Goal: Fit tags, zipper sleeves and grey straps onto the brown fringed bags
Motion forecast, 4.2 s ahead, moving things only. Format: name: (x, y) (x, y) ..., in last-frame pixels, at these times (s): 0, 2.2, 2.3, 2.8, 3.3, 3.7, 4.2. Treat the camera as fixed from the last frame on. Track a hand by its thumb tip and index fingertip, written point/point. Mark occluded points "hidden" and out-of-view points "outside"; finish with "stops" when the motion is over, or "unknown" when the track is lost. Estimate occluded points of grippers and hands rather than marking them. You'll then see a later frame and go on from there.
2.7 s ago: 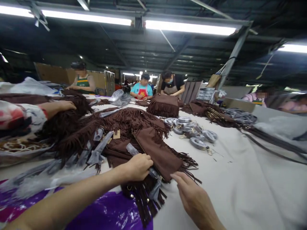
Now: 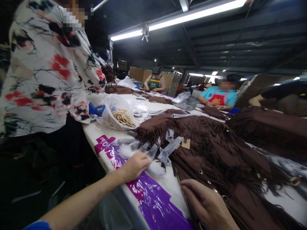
brown paper tag with string: hidden (142, 111) (155, 122) (249, 207) outside outside outside
left hand: (146, 166)/(151, 166) (141, 112)/(143, 115) (156, 127)/(155, 130) (234, 202)/(230, 203) outside outside outside
right hand: (184, 188)/(179, 188) (170, 168)/(167, 161) (178, 166)/(177, 155) (250, 217)/(232, 223) outside outside outside

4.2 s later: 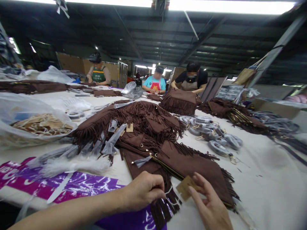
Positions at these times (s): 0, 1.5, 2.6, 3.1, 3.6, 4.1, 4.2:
brown fringed bag: (198, 169) (197, 166) (199, 169) (199, 168) (199, 167) (187, 162) (195, 166)
brown paper tag with string: (187, 188) (173, 181) (168, 170) (173, 167) (168, 168) outside outside
left hand: (164, 197)/(161, 199) (155, 155)/(159, 156) (160, 147)/(160, 149) (159, 146)/(161, 149) (164, 154)/(163, 153) (160, 152)/(162, 153) (176, 157)/(177, 159)
right hand: (189, 185)/(192, 176) (162, 154)/(166, 160) (159, 150)/(158, 151) (163, 148)/(163, 151) (161, 150)/(159, 147) (240, 206)/(232, 198) (273, 221)/(260, 212)

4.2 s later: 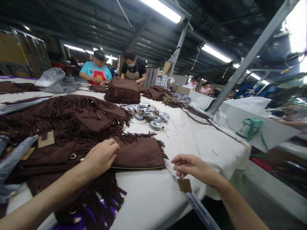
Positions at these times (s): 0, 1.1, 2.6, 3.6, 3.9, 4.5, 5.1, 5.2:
brown fringed bag: (137, 153) (132, 158) (130, 161) (129, 160) (129, 159) (125, 159) stops
left hand: (115, 155)/(118, 156) (163, 198)/(163, 192) (143, 196)/(150, 198) (141, 189)/(146, 182) (141, 193)/(147, 184) (145, 190)/(150, 194) (153, 168)/(154, 172) (150, 168)/(153, 171)
right hand: (178, 169)/(173, 166) (169, 196)/(167, 201) (168, 199)/(164, 196) (156, 189)/(156, 198) (153, 189)/(152, 196) (152, 191)/(150, 198) (154, 176)/(153, 182) (154, 173)/(154, 179)

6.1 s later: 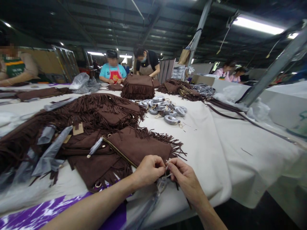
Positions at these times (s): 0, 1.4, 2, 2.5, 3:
brown fringed bag: (139, 146) (137, 146) (136, 150) (133, 156) (121, 155)
left hand: (165, 170)/(163, 174) (165, 169)/(171, 171) (168, 173)/(178, 169) (90, 156)/(98, 154) (34, 205)/(47, 184)
right hand: (167, 164)/(167, 167) (167, 168)/(164, 172) (167, 172)/(165, 165) unknown

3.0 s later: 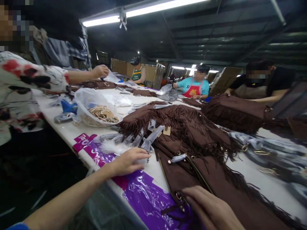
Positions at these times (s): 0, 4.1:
left hand: (143, 165)/(151, 157) (219, 200)/(221, 205)

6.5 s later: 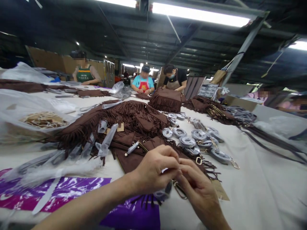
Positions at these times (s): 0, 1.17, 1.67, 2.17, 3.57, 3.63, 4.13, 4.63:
brown fringed bag: (180, 160) (180, 167) (174, 161) (176, 161) (172, 161) (172, 161) (171, 153) (170, 151)
coiled grey strap with gold clasps: (163, 190) (184, 217) (193, 229) (195, 229) (189, 216) (189, 215) (187, 200) (184, 194)
left hand: (182, 172)/(180, 181) (166, 146)/(162, 149) (177, 173)/(179, 176) (187, 176)/(194, 179) (184, 169)/(188, 173) (185, 168)/(188, 172) (188, 160)/(190, 165) (197, 169)/(192, 171)
right hand: (178, 175)/(174, 177) (189, 184)/(193, 192) (198, 179)/(202, 188) (198, 177)/(204, 189) (190, 170)/(189, 175) (189, 170)/(189, 175) (203, 166)/(194, 158) unknown

